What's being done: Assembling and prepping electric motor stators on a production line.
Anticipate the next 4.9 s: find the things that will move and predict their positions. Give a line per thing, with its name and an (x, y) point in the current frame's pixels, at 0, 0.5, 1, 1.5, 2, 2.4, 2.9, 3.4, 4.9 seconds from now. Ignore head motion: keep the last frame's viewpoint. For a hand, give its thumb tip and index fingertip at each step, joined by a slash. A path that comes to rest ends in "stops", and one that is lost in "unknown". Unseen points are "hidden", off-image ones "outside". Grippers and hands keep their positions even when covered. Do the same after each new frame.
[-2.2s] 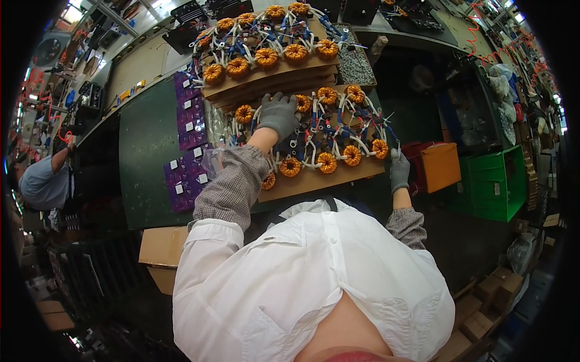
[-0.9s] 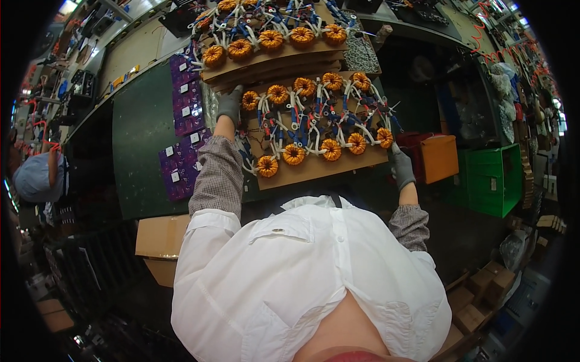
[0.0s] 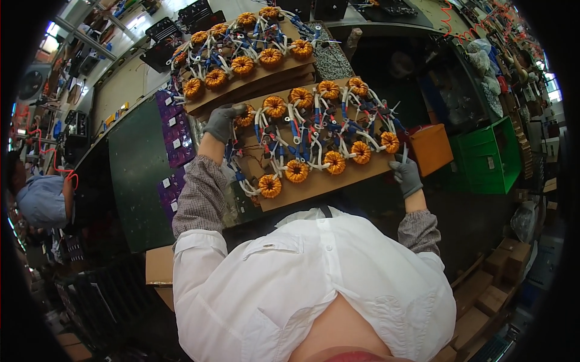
cardboard tray of copper coils: (314, 138) (287, 72) (241, 58) (260, 53) (249, 45) (249, 45) (249, 45) hidden hidden
bunch of thin white sleeves: (404, 154) (407, 89) (327, 46) (342, 47) (373, 95) (402, 118) (383, 122) (376, 103) (350, 115)
left hand: (240, 105)/(244, 104) (189, 39)/(195, 41) (177, 38)/(178, 40) (179, 31)/(172, 35) (191, 50)/(196, 39) (359, 145)/(354, 140) (356, 138)/(343, 124) (363, 132)/(350, 132) (359, 131)/(348, 130)
right hand: (392, 161)/(394, 154) (391, 94)/(389, 88) (321, 53)/(326, 49) (329, 50)/(331, 49) (371, 93)/(366, 98) (398, 121)/(394, 123) (379, 126)/(378, 127) (372, 114)/(372, 114) (354, 126)/(355, 124)

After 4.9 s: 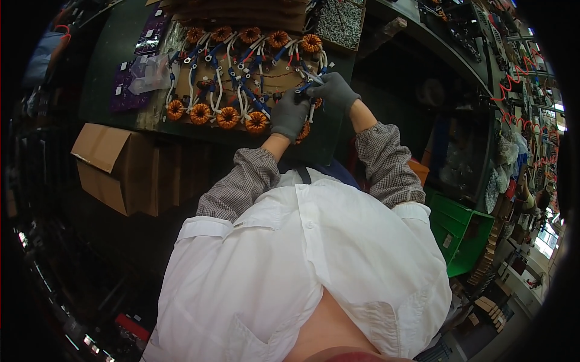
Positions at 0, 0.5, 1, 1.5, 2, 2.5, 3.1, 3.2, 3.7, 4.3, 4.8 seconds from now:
bunch of thin white sleeves: (314, 78) (319, 83) (326, 81) (331, 82) (329, 83) (332, 78) (309, 84) (309, 82) (299, 78) (294, 84) (291, 87)
left hand: (309, 99)/(301, 92) (308, 102)/(302, 101) (301, 92)/(307, 95) (310, 97)/(308, 96) (311, 96)/(304, 92) (294, 100)/(282, 83) (288, 107)/(280, 94) (289, 106)/(281, 95) (285, 107)/(279, 94) (286, 107)/(279, 93) (282, 108)/(279, 105)
right hand: (309, 92)/(314, 91) (306, 94)/(311, 92) (315, 85)/(314, 87) (320, 86)/(321, 90) (315, 87)/(315, 89) (329, 79)/(326, 83) (300, 95)/(301, 94) (300, 93)/(301, 93) (290, 93)/(295, 94) (292, 94)/(297, 92) (281, 98)/(291, 94)

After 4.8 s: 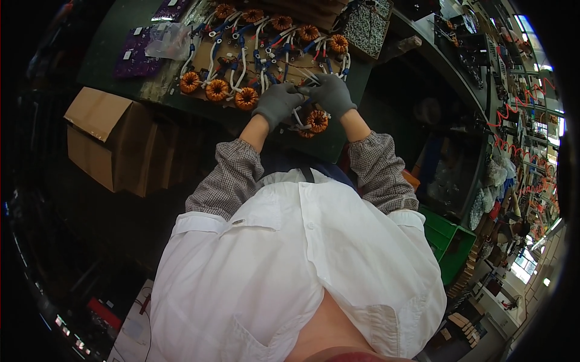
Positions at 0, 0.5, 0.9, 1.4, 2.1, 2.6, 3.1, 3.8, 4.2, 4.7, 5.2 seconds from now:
bunch of thin white sleeves: (313, 80) (319, 72) (320, 71) (321, 71) (291, 74) (309, 69) (300, 82) (285, 82) (285, 81) (283, 82) (281, 84)
left hand: (302, 98)/(297, 95) (302, 95)/(302, 92) (302, 94)/(300, 95) (305, 93)/(299, 82) (278, 90)/(270, 72) (279, 87)/(266, 70) (267, 82)/(261, 70) (269, 90)/(271, 73) (267, 86)/(267, 64) (274, 80)/(268, 72) (276, 86)/(262, 69)
right hand: (302, 89)/(310, 87) (308, 80)/(309, 85) (313, 81)/(309, 81) (307, 82)/(308, 81) (289, 76)/(292, 81) (300, 71)/(298, 70) (296, 84)/(298, 82) (284, 93)/(286, 80) (284, 90)/(288, 78) unknown

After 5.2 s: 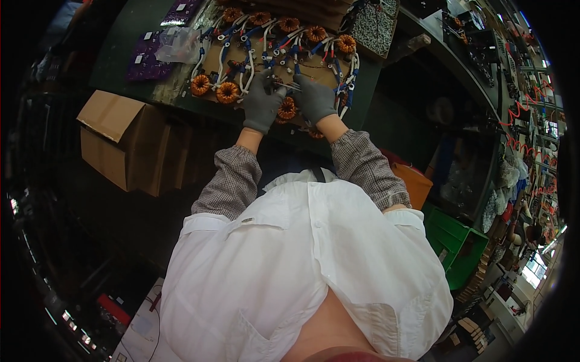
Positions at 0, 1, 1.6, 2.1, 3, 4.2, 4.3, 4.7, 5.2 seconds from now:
bunch of thin white sleeves: (290, 86) (313, 82) (310, 80) (304, 82) (298, 83) stops
left hand: (285, 89)/(271, 72) (291, 94)/(279, 84) (289, 95)/(278, 85) (290, 94)/(279, 83) (282, 93)/(275, 85) (282, 92)/(273, 87) (283, 92)/(273, 89) stops
right hand: (296, 92)/(297, 78) (308, 90)/(311, 85) (304, 87)/(306, 86) (301, 88)/(305, 81) (294, 90)/(296, 82) (291, 86)/(293, 79) (289, 89)/(292, 81) stops

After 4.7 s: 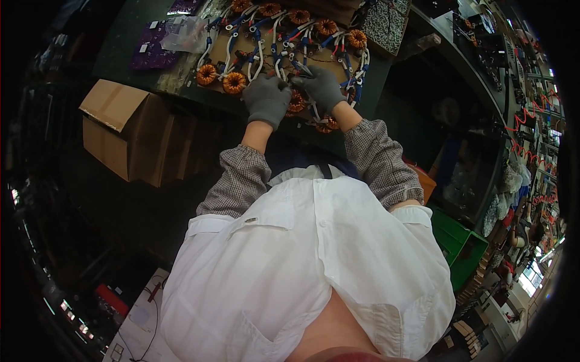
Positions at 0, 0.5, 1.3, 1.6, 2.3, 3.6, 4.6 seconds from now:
bunch of thin white sleeves: (304, 70) (305, 74) (307, 71) (302, 71) (311, 69) (309, 65) (314, 60)
left hand: (289, 90)/(282, 85) (291, 87)/(282, 84) (290, 84)/(280, 80) (289, 85)/(280, 82) (295, 85)/(294, 80) (298, 89)/(295, 86) (293, 81)/(289, 63)
right hand: (292, 81)/(300, 75) (295, 84)/(300, 76) (301, 75)/(302, 70) (292, 80)/(299, 74) (301, 74)/(299, 73) stops

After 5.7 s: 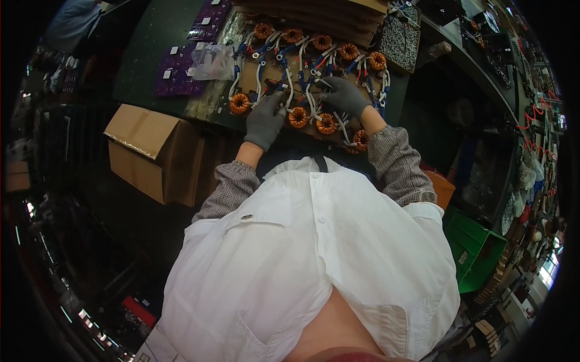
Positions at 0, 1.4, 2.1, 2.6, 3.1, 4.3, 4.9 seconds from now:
bunch of thin white sleeves: (323, 83) (300, 83) (302, 85) (311, 75) (309, 91) (303, 89) (303, 88)
left hand: (282, 108)/(281, 93) (289, 100)/(285, 80) (292, 103)/(281, 82) (294, 103)/(288, 92) (295, 105)/(289, 95) (295, 105)/(289, 93) (292, 102)/(287, 94)
right hand: (318, 94)/(317, 82) (300, 89)/(302, 83) (296, 86)/(301, 85) (307, 81)/(310, 79) (308, 97)/(309, 96) (299, 98)/(304, 95) (296, 99)/(301, 92)

